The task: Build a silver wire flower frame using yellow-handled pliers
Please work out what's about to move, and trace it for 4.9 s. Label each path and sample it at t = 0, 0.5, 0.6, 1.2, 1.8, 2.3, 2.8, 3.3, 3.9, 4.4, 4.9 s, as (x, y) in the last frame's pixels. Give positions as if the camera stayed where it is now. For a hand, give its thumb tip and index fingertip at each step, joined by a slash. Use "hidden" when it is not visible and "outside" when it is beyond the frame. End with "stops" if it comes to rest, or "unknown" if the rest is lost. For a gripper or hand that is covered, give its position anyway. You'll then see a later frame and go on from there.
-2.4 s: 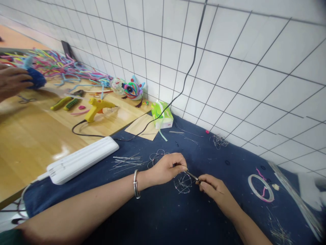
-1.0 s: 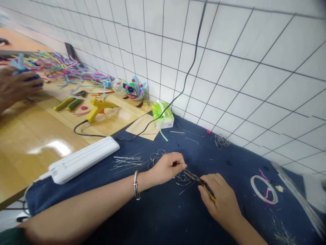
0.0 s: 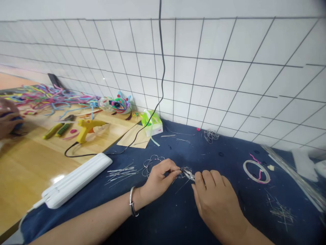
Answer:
silver wire flower frame: (185, 173) (187, 173) (187, 173) (186, 171) (178, 169) (178, 171) (182, 169) (182, 170) (181, 167) (182, 169) (178, 172)
left hand: (179, 172)/(179, 173) (178, 176)/(181, 176) (177, 175)/(180, 176) (177, 176)/(180, 177) (172, 163)/(173, 165) (174, 167)/(173, 169) (176, 171)/(177, 173) (176, 173)/(177, 175) (175, 174)/(178, 176) (176, 174)/(178, 176) (173, 162)/(174, 165)
right hand: (198, 186)/(195, 175) (200, 191)/(198, 180) (200, 191)/(197, 180) (199, 192)/(196, 181) (198, 181)/(196, 173) (195, 182)/(194, 173) (197, 186)/(195, 180) (197, 188)/(195, 182) (197, 188)/(197, 182) (197, 189)/(197, 185) (198, 183)/(196, 176)

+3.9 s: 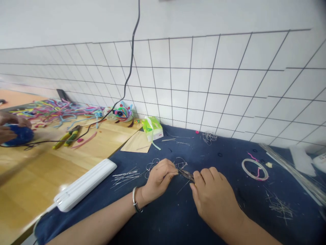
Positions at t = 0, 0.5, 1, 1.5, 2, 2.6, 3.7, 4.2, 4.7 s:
silver wire flower frame: (180, 165) (181, 168) (177, 171) (174, 172) (171, 170) (173, 171) (180, 170) stops
left hand: (175, 173)/(177, 174) (175, 172)/(177, 174) (172, 162)/(173, 165) (172, 164)/(172, 165) (171, 161)/(170, 163) (173, 164)/(172, 167) (177, 170)/(177, 172) stops
right hand: (194, 184)/(194, 179) (194, 185)/(194, 182) (195, 179)/(193, 173) (190, 178)/(187, 179) (192, 179)/(190, 172) (191, 179)/(190, 171) (195, 185)/(195, 182) stops

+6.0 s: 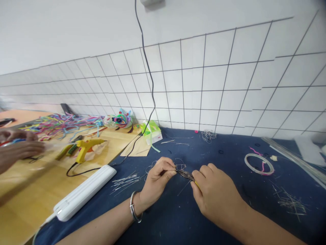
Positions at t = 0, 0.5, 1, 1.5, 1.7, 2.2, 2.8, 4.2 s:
yellow-handled pliers: (192, 178) (192, 178) (191, 179) (191, 175) (194, 171) (192, 173) (195, 172) (195, 172)
silver wire flower frame: (179, 166) (179, 165) (179, 166) (173, 172) (172, 170) (170, 175) (174, 184) (176, 192)
left hand: (174, 172)/(174, 174) (174, 172)/(175, 173) (174, 174)/(176, 175) (169, 160)/(170, 162) (167, 158)/(168, 160) (167, 161)/(168, 163) (176, 171)/(176, 173) (180, 176)/(179, 179)
right hand: (195, 183)/(196, 185) (194, 184)/(195, 182) (196, 184)/(197, 187) (193, 179)/(191, 174) (194, 173)/(191, 168) (193, 176)/(191, 170) (182, 186)/(183, 181) (185, 187)/(183, 190)

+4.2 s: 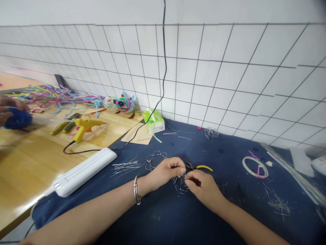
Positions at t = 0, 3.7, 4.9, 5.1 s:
silver wire flower frame: (181, 184) (159, 170) (178, 172) (178, 170)
short straight silver wire piece: (185, 178) hidden (183, 166) (182, 165)
left hand: (186, 170)/(185, 172) (163, 155)/(163, 158) (175, 151)/(182, 160) (176, 155)/(180, 157)
right hand: (189, 180)/(186, 182) (165, 150)/(164, 148) (186, 166)/(184, 171) (187, 166)/(185, 170)

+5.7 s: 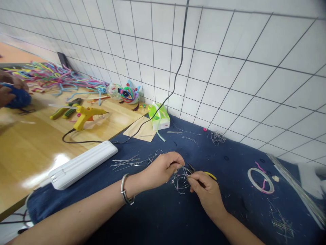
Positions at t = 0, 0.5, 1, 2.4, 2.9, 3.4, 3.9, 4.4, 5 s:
silver wire flower frame: (181, 180) (180, 184) (180, 189) (176, 186) (181, 184) (184, 178) (182, 181) (182, 183) (182, 190)
short straight silver wire piece: (186, 174) hidden hidden (183, 184) (187, 179) (189, 176) hidden hidden (185, 182)
left hand: (179, 165)/(183, 168) (182, 172)/(186, 176) (183, 176)/(186, 182) (185, 174)/(185, 182) (184, 172)/(188, 175) (186, 167)/(188, 171) (187, 170)/(188, 174) (187, 171)/(189, 178) (183, 179)/(189, 180)
right hand: (192, 179)/(189, 183) (190, 182)/(187, 182) (188, 183)/(189, 188) (186, 187)/(184, 189) (191, 183)/(190, 186) (194, 179)/(191, 182) (191, 185)/(190, 188) stops

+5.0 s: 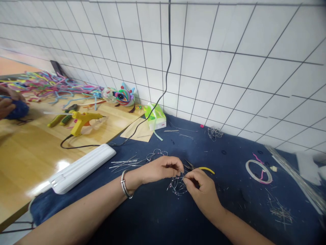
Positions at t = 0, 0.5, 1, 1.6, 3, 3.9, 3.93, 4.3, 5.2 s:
yellow-handled pliers: (199, 169) (199, 169) (199, 169) (199, 169) (199, 169) (199, 169) (199, 169) (199, 169) (204, 176)
silver wire flower frame: (178, 185) (178, 182) (181, 182) (182, 183) (177, 181) (173, 193) (173, 194) (175, 210) (178, 193)
short straight silver wire piece: (181, 178) (181, 178) (184, 175) (184, 174) (184, 167) (186, 183) (186, 183) (187, 187) (184, 170)
left hand: (178, 174)/(184, 175) (179, 170)/(183, 171) (181, 173)/(185, 170) (183, 175)/(185, 172) (179, 173)/(181, 173) (178, 185)/(179, 184) (178, 187)/(179, 185) (181, 200)/(181, 197) (181, 184)/(180, 180)
right hand: (188, 179)/(186, 184) (188, 179)/(186, 183) (189, 177)/(188, 182) (190, 175)/(190, 180) (195, 172)/(188, 170) (202, 181)/(196, 183) (201, 180)/(196, 182) (197, 175)/(193, 172) (207, 187)/(208, 177)

